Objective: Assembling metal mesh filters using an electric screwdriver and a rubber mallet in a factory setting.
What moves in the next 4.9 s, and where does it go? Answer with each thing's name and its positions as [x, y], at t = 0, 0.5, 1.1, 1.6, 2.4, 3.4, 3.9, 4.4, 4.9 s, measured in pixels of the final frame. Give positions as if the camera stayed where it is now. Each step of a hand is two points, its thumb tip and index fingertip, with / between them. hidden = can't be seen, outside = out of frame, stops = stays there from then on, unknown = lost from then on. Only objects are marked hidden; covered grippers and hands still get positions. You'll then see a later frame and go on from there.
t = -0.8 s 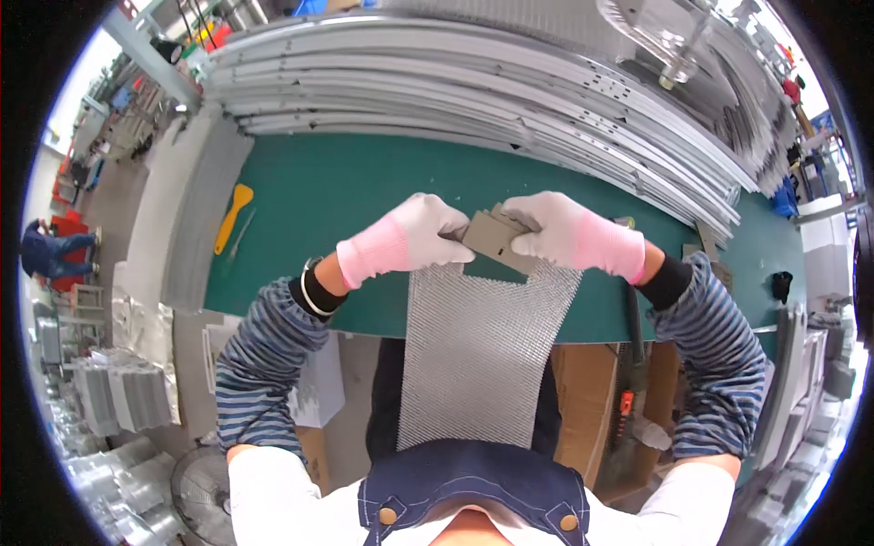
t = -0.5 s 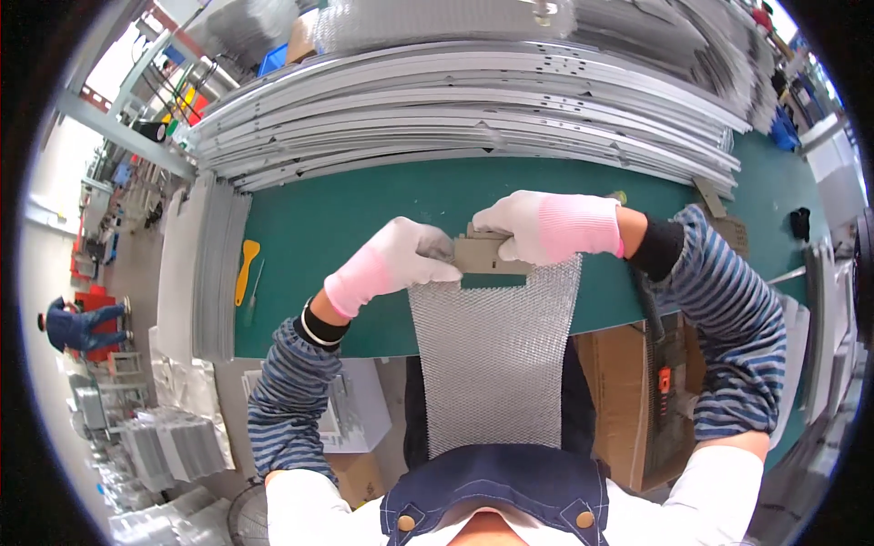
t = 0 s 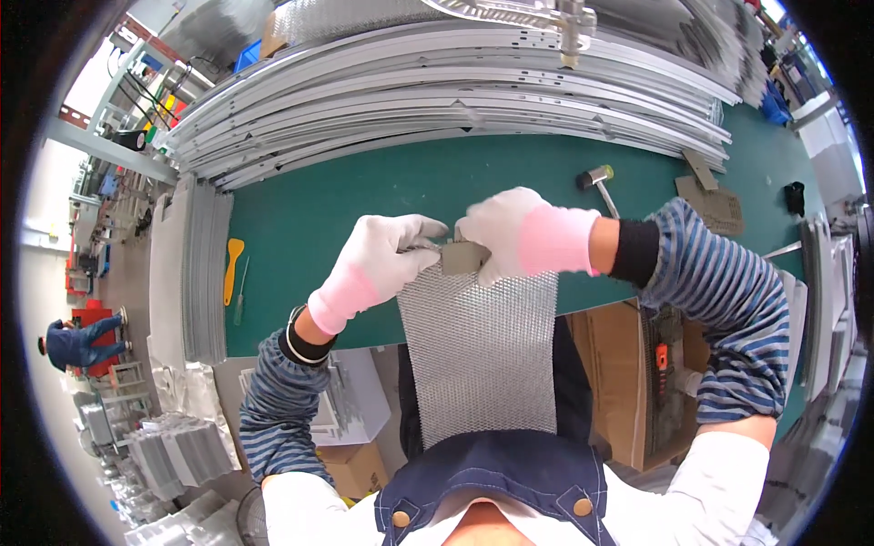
silver metal mesh sheet: [482, 348] [485, 346] [474, 352] [456, 363] [469, 353] [457, 386] [450, 400] [453, 408] [458, 415]
beige plate with two prongs: [471, 257] [474, 262] [474, 271] [480, 276] [469, 266] [479, 297] [475, 329] [477, 337] [481, 359]
long aluminium frame strip: hidden hidden hidden hidden [495, 82] [410, 260] [408, 289] [422, 300] [460, 323]
left hand: [431, 255]/[442, 230] [413, 267]/[414, 234] [408, 261]/[417, 252] [403, 289]/[385, 228] [388, 281]/[391, 247] [378, 308]/[387, 270] [377, 336]/[387, 306] [360, 345]/[368, 316] [349, 360]/[336, 326]
right hand: [488, 277]/[481, 241] [480, 278]/[476, 249] [480, 299]/[477, 271] [594, 121]/[591, 98] [628, 99]/[610, 79] [539, 261]/[518, 247] [559, 303]/[532, 276] [586, 308]/[554, 276] [618, 343]/[578, 293]

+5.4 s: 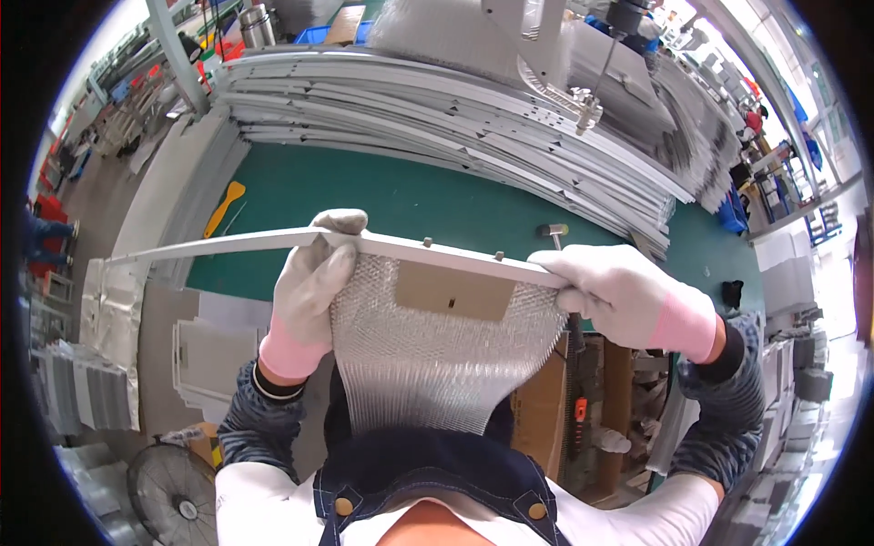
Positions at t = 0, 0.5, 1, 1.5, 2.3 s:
silver metal mesh sheet: [437, 348] [456, 343] [483, 322] [384, 233] [345, 241]
beige plate with two prongs: [453, 292] [516, 268] [537, 250] [411, 97] [237, 208]
long aluminium frame strip: [451, 257] [472, 215] [524, 211] [401, 59] [221, 198]
left hand: [354, 254]/[359, 225] [398, 213]/[396, 184] [398, 375]/[398, 368] [304, 231]/[307, 252] [311, 308]/[334, 282]
right hand: [564, 307]/[530, 251] [515, 259]/[506, 212] [541, 241]/[537, 215] [538, 97]/[532, 109] [490, 234]/[486, 195]

